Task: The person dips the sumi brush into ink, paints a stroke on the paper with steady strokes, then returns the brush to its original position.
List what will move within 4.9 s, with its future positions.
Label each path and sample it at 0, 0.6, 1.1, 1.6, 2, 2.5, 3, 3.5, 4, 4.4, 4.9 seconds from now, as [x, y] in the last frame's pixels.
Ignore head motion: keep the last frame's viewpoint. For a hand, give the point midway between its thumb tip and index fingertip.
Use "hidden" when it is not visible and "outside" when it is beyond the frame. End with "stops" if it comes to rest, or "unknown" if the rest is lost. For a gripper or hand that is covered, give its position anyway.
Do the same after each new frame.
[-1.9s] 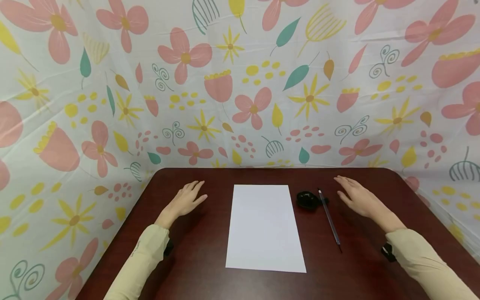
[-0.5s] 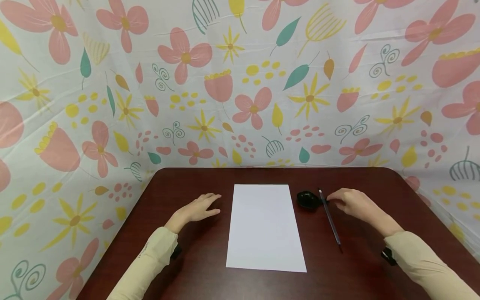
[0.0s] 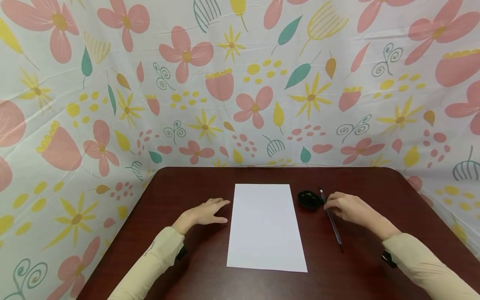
slender sumi brush: [331, 218] [331, 218] [331, 218] [329, 217] [329, 216] [330, 203] [323, 192] [328, 173] [330, 169] [324, 172] [322, 175]
left hand: [236, 211] [242, 218] unknown
right hand: [337, 210] [335, 215] [336, 217] [335, 217] [335, 214] [337, 203] [332, 191] [334, 177] [334, 172] [328, 175] [328, 177]

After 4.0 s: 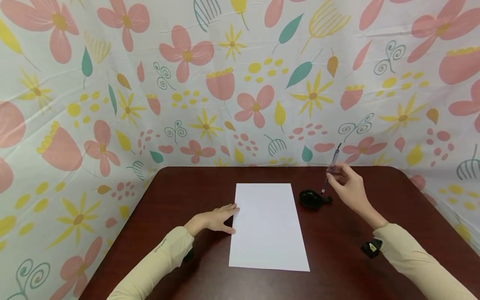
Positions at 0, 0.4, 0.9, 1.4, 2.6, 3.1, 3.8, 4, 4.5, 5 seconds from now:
slender sumi brush: [331, 168] [326, 172] [324, 174] [324, 174] [324, 163] [320, 161] [309, 163] [303, 163] [290, 165] [281, 169]
right hand: [336, 172] [330, 175] [329, 176] [328, 175] [331, 162] [326, 160] [316, 160] [310, 161] [296, 165] [287, 169]

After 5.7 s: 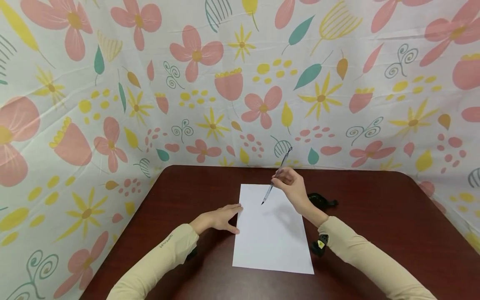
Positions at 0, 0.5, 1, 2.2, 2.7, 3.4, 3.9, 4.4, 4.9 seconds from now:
slender sumi brush: [277, 177] [269, 181] [265, 183] [261, 187] [259, 188] [261, 187] [265, 187] [269, 186] [273, 186]
right hand: [283, 177] [275, 181] [271, 184] [267, 187] [265, 188] [267, 188] [270, 188] [275, 187] [278, 187]

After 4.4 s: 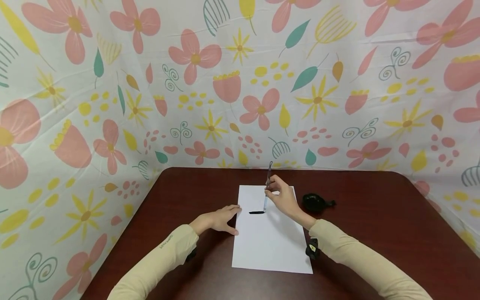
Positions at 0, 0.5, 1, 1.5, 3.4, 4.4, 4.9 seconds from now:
slender sumi brush: [268, 187] [272, 186] [275, 186] [278, 186] [316, 175] [318, 197] [323, 204]
right hand: [273, 187] [277, 187] [281, 186] [284, 187] [319, 179] [326, 200] [329, 206]

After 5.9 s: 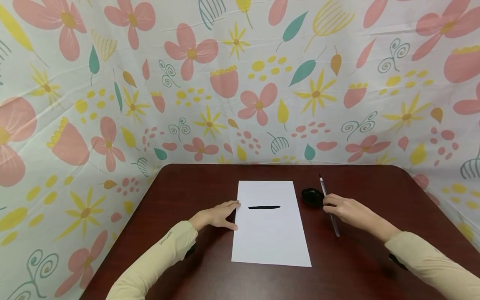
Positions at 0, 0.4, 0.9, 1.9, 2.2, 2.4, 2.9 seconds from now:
slender sumi brush: [329, 207] [331, 209] [334, 213] [334, 218] stops
right hand: [335, 210] [337, 211] [340, 215] [338, 218] [337, 219] [337, 217] [332, 215]

